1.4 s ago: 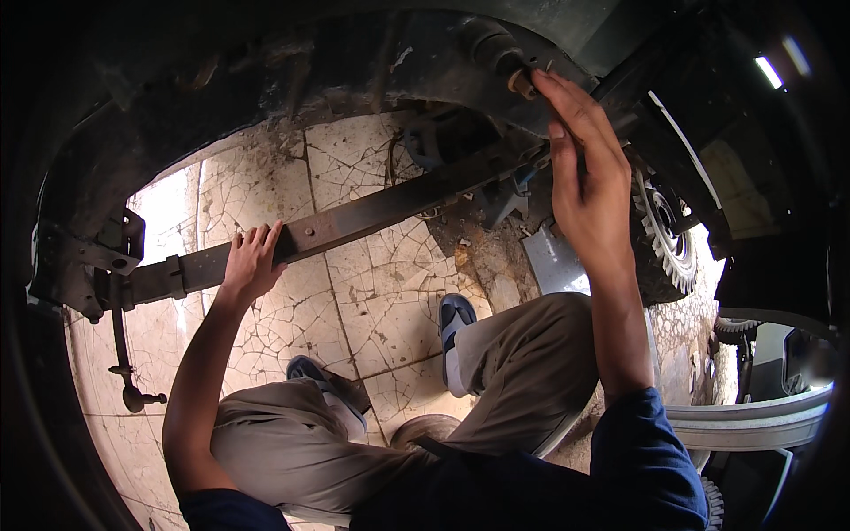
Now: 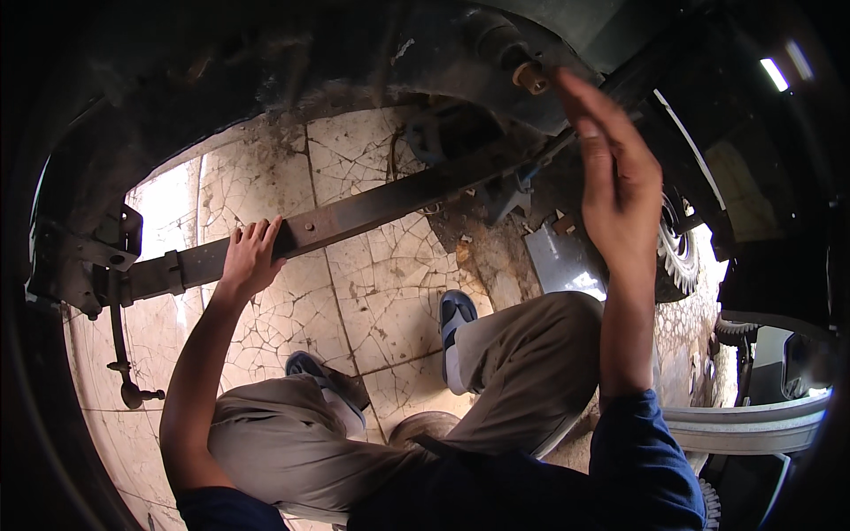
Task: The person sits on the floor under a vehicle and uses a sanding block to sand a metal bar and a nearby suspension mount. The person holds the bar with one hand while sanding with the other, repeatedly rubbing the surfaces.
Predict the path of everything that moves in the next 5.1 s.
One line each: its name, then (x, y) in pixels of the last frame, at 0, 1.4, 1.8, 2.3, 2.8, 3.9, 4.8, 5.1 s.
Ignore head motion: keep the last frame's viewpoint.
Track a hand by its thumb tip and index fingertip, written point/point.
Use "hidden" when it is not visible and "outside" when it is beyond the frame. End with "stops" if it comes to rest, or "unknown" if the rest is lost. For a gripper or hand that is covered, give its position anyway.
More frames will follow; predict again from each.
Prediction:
reddish-brown sandpaper sheet: (567, 104) (565, 105) (545, 92) (572, 111) (555, 99) (574, 104) (365, 193) (350, 210)
right hand: (588, 126)/(567, 81) (591, 128)/(562, 79) (582, 127)/(547, 76) (592, 126)/(570, 75) (594, 137)/(557, 72) (589, 129)/(560, 77) (355, 219)/(351, 205) (346, 240)/(347, 209)

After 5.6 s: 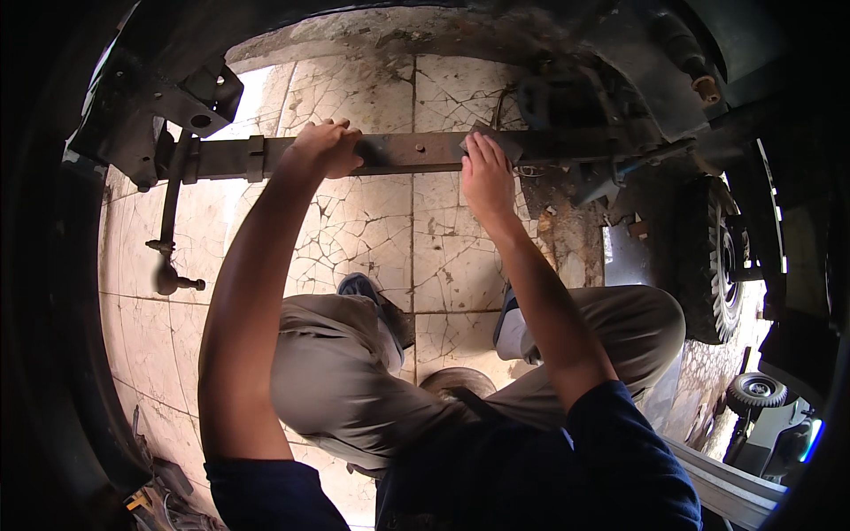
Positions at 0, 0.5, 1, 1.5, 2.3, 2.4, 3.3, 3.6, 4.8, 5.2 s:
reddish-brown sandpaper sheet: (495, 143) (484, 143) (476, 146) (475, 141) (468, 140) (471, 135) (489, 138) (502, 130) (537, 143) (518, 142)
right hand: (458, 161)/(466, 139) (501, 174)/(488, 150) (481, 185)/(468, 161) (451, 171)/(459, 143) (454, 156)/(466, 132) (451, 156)/(460, 132) (474, 154)/(477, 133) (469, 151)/(475, 130) (511, 163)/(520, 144) (494, 165)/(499, 141)

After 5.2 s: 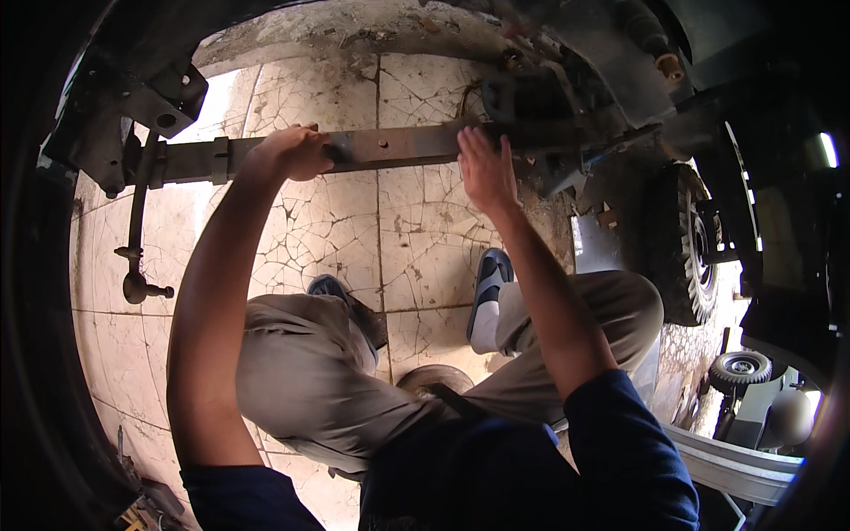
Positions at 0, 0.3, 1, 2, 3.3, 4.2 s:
reddish-brown sandpaper sheet: (483, 134) (437, 131) (321, 150) (361, 154) (730, 122) (688, 85)
left hand: (328, 164)/(324, 142) (328, 165)/(324, 142) (224, 139)/(220, 137) (327, 163)/(329, 139) (381, 167)/(384, 144) (368, 157)/(367, 148)
right hand: (459, 158)/(464, 134) (423, 161)/(427, 137) (317, 179)/(317, 152) (372, 184)/(366, 160) (757, 180)/(745, 148) (687, 118)/(686, 91)

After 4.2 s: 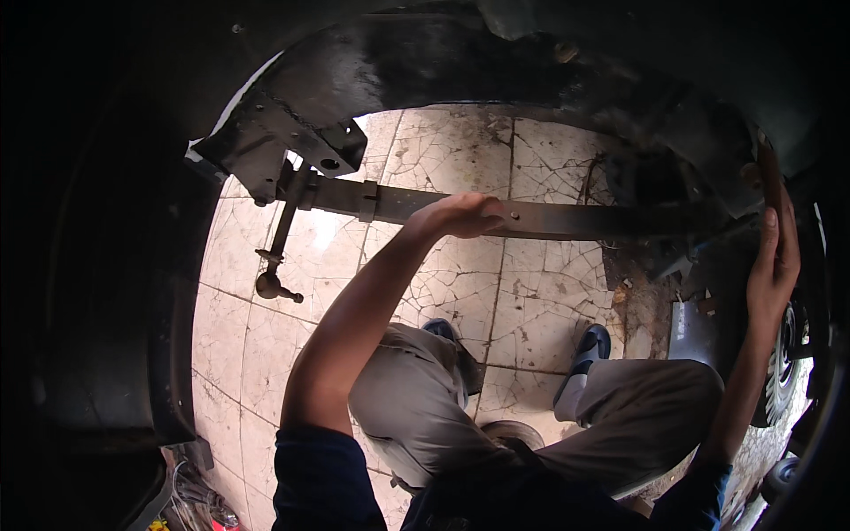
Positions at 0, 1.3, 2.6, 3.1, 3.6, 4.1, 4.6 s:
left hand: (499, 225)/(498, 215) (477, 226)/(478, 213) stops

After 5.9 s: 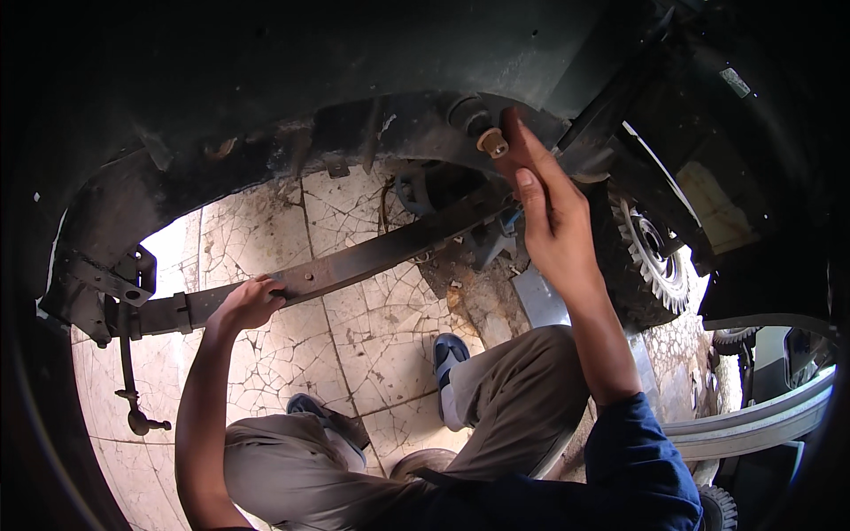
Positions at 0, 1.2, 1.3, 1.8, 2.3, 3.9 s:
reddish-brown sandpaper sheet: (513, 146) (516, 143) (509, 145) (518, 149) (534, 150) (509, 169)
right hand: (525, 174)/(518, 132) (529, 172)/(522, 125) (527, 170)/(518, 125) (536, 173)/(531, 133) (542, 177)/(535, 140) (526, 160)/(516, 130)

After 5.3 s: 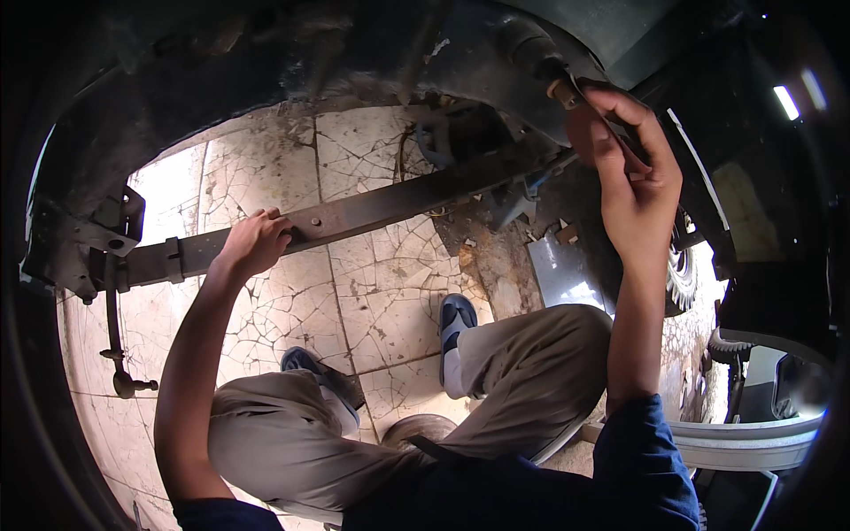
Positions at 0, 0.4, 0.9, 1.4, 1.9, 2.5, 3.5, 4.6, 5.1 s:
right hand: (601, 127)/(591, 91) (613, 132)/(580, 86) (616, 128)/(586, 87) (614, 117)/(593, 86) (615, 117)/(595, 85) (606, 114)/(585, 82) (616, 131)/(582, 90) (610, 168)/(579, 101) (615, 174)/(575, 101)

